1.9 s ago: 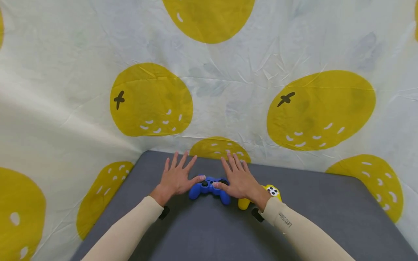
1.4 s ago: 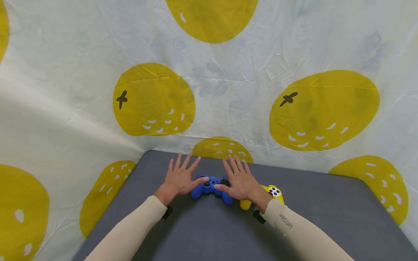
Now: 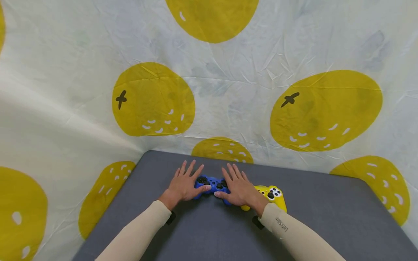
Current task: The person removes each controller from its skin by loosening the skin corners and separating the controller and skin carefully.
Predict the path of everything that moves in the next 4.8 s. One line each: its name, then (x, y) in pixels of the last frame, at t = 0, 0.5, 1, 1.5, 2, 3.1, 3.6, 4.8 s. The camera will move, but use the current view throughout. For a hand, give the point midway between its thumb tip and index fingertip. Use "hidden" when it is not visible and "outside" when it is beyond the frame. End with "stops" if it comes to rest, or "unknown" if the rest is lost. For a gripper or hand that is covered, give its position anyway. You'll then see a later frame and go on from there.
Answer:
right hand: (223, 181) (223, 183) (224, 184) (226, 184) (228, 183) (230, 189) (231, 189) (234, 181)

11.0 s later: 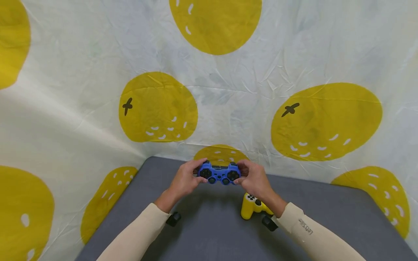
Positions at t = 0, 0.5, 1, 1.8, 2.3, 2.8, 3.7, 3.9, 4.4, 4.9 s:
left hand: (212, 171) (210, 171) (210, 175) (209, 176) (209, 178) (208, 180) (210, 178) (211, 178) (210, 177) (214, 179)
right hand: (239, 174) (238, 174) (237, 177) (236, 178) (237, 180) (237, 183) (239, 181) stops

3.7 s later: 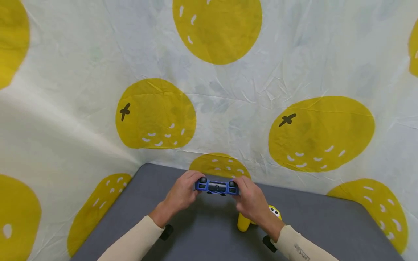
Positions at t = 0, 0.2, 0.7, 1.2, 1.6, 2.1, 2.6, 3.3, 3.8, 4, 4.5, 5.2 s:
left hand: (207, 186) (208, 186) (208, 185) (211, 187) (212, 187) (210, 185) (211, 188) (211, 190) (210, 191) (209, 192) (209, 194) (209, 197)
right hand: (237, 189) (237, 189) (237, 189) (235, 187) (233, 189) (232, 193) (231, 193) (231, 194) (230, 196) (229, 198) (230, 199) (229, 201)

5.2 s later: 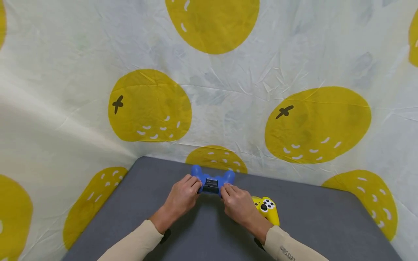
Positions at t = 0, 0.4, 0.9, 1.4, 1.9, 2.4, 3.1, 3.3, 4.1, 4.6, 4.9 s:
game controller in blue skin: (212, 184) (211, 186) (209, 188) (208, 190) (207, 193) (206, 194) (206, 194) (205, 195) (204, 196) stops
left hand: (204, 190) (203, 192) (201, 194) (199, 194) stops
right hand: (225, 195) (224, 198) (224, 199) (224, 200) (222, 203) (220, 206) (220, 205) (219, 206) (216, 204) (214, 203) (213, 202)

